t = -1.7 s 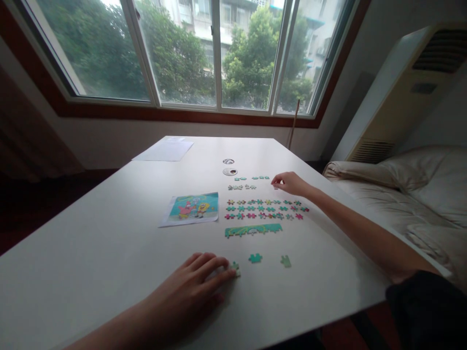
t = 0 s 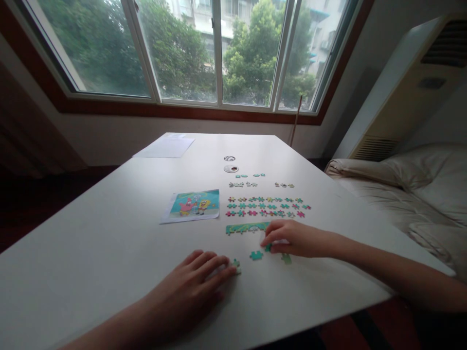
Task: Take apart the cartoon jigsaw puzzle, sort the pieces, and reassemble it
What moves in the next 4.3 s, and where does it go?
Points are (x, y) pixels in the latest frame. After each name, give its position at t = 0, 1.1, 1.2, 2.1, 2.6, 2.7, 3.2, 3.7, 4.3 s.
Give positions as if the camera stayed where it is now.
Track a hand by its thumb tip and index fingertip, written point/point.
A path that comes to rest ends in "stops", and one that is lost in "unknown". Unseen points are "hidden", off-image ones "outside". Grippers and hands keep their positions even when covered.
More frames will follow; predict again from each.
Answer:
teal edge puzzle piece: (256, 256) (233, 261) (233, 261) (233, 268) stops
teal edge puzzle piece: (267, 247) hidden hidden (241, 245) (230, 253) stops
left hand: (217, 288)/(237, 274) (221, 300)/(238, 290) (221, 300)/(238, 291) (219, 303)/(239, 282) (218, 309)/(238, 287) (217, 308)/(238, 286) (218, 307)/(239, 287) (216, 304)/(236, 286) (214, 299)/(235, 270)
right hand: (274, 250)/(263, 249) (235, 257)/(234, 257) (236, 255)/(235, 254) (244, 247)/(236, 242) (233, 256)/(231, 250) (233, 256)/(229, 249) (235, 256)/(230, 254) (263, 175)/(259, 174) (263, 179)/(262, 178)

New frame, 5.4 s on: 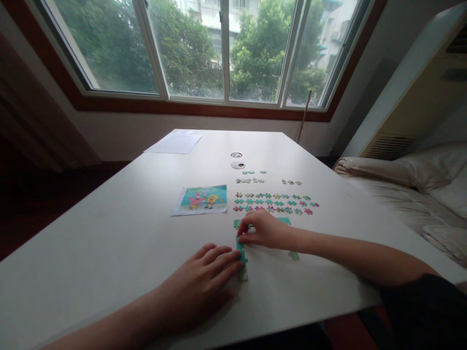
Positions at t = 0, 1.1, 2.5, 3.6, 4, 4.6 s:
light green corner puzzle piece: (244, 275) (237, 263) hidden (241, 259) stops
teal edge puzzle piece: (243, 260) (237, 252) (241, 249) stops
teal edge puzzle piece: (241, 249) (237, 243) (240, 240) stops
teal edge puzzle piece: (263, 172) (263, 172) (266, 169) (289, 243) (284, 243) (284, 243)
left hand: (229, 287)/(246, 268) (221, 229)/(233, 223) (289, 288)/(295, 274) (291, 297)/(296, 275) (289, 296)/(294, 276) (286, 297)/(289, 276)
right hand: (241, 240)/(240, 237) (242, 231)/(243, 231) (268, 172)/(266, 169) (283, 241)/(278, 240) (277, 232)/(273, 230) (244, 172)/(245, 170)

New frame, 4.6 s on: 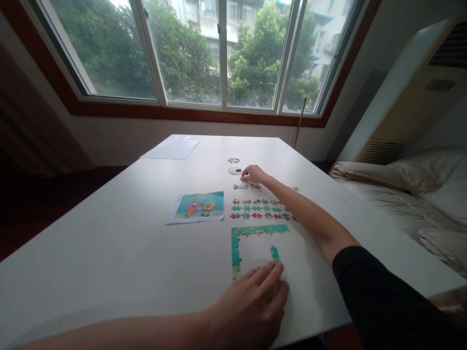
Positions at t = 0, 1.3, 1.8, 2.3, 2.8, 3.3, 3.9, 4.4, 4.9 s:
teal edge puzzle piece: (274, 253) (274, 253) (274, 253) (274, 253) (274, 253) (274, 253) (293, 263) (303, 258) (298, 256)
teal edge puzzle piece: (242, 178) (278, 246) (278, 249) (278, 249) (278, 249) (278, 249) (288, 253) (299, 249) (295, 248)
teal edge puzzle piece: (251, 179) (251, 179) (251, 179) (249, 178) (257, 197) (277, 241) (285, 245) (295, 241) (292, 240)
light green corner puzzle piece: (277, 262) (277, 262) (277, 262) hidden hidden hidden (296, 278) (307, 267) (302, 265)
left hand: (284, 313)/(287, 289) (286, 312)/(290, 290) (285, 314)/(290, 290) (284, 310)/(293, 284) (285, 315)/(287, 273) (287, 313)/(290, 276) (295, 333)/(298, 293) (314, 311)/(311, 273) (273, 281)/(280, 252)
right hand: (242, 180)/(243, 177) (277, 246)/(275, 245) (271, 237)/(269, 232) (250, 179)/(250, 177) (259, 199)/(257, 197) (276, 243)/(274, 241) (289, 254)/(289, 246) (296, 241)/(295, 234) (295, 240)/(294, 234)

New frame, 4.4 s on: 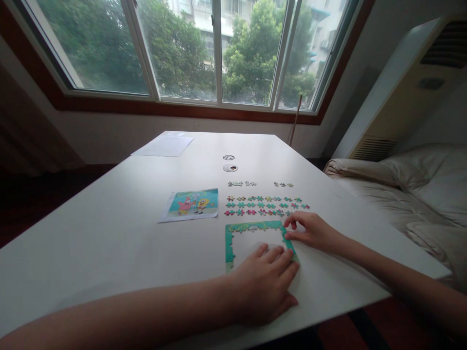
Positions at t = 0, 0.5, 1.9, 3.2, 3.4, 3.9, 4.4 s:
yellow and green puzzle piece: (290, 185) (290, 185) (290, 185) (287, 186) (265, 229) (255, 249) (255, 249)
left hand: (301, 306)/(300, 267) (262, 277)/(270, 248) (214, 287)/(231, 272) (214, 294)/(229, 277) (215, 294)/(230, 277) (215, 294)/(230, 276) (214, 292)/(229, 273)
right hand: (287, 236)/(286, 230) (286, 236)/(285, 230) (291, 259)/(277, 231) (285, 191)/(286, 190) (266, 228)/(266, 224) (264, 207)/(263, 207) (275, 185)/(275, 183)

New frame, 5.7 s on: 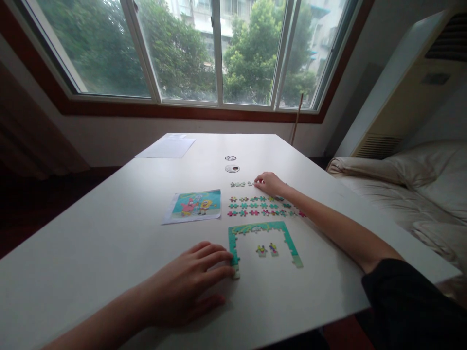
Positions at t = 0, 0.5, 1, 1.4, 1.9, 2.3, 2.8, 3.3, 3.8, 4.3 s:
multicolored edge puzzle piece: (274, 250) (274, 250) (274, 250) (274, 250) (274, 250) (274, 250) (266, 259) (246, 268) stops
pale green edge puzzle piece: (256, 184) (254, 232) (260, 276) (252, 279) (240, 273) (241, 273) (241, 273) (241, 273) (241, 273) hidden
left hand: (221, 298)/(237, 279) (221, 300)/(235, 280) (220, 301)/(235, 281) (220, 302)/(237, 282) (220, 303)/(237, 281) (222, 306)/(238, 280) (223, 309)/(240, 281) (225, 308)/(242, 280) (223, 310)/(242, 281) (225, 314)/(245, 279)
right hand: (255, 184)/(255, 184) (261, 231)/(254, 231) (265, 285)/(263, 272) (257, 284)/(254, 275) (242, 273)/(242, 271) (272, 242)/(272, 238) (269, 266)/(269, 259) (246, 275)/(247, 265) (245, 273)/(248, 266) (264, 261)/(261, 253)

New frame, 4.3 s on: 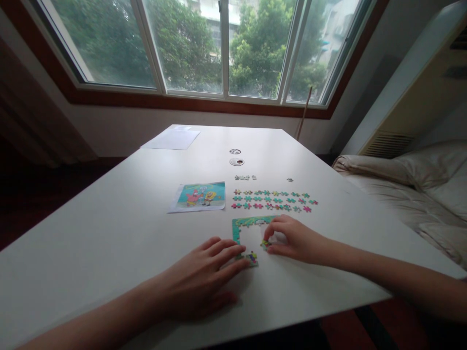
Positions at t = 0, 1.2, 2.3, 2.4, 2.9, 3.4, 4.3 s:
yellow and green puzzle piece: (266, 244) (260, 257) stops
patterned edge puzzle piece: (254, 177) (254, 177) (276, 252) (276, 255) (270, 254) (267, 256) (266, 255)
dark patterned green puzzle piece: (290, 180) (290, 180) (290, 180) (290, 180) (290, 180) (290, 180) (278, 202)
left hand: (232, 298)/(252, 266) (234, 300)/(255, 266) (251, 297)/(262, 268) (258, 294)/(266, 267) (261, 284)/(266, 268) (258, 285)/(264, 268) (258, 288)/(268, 265)
right hand: (270, 251)/(268, 243) (259, 196)/(256, 196) (279, 258)/(276, 249) (280, 262)/(277, 254) (275, 255)/(272, 254) (271, 254)/(270, 256) (279, 203)/(279, 202)

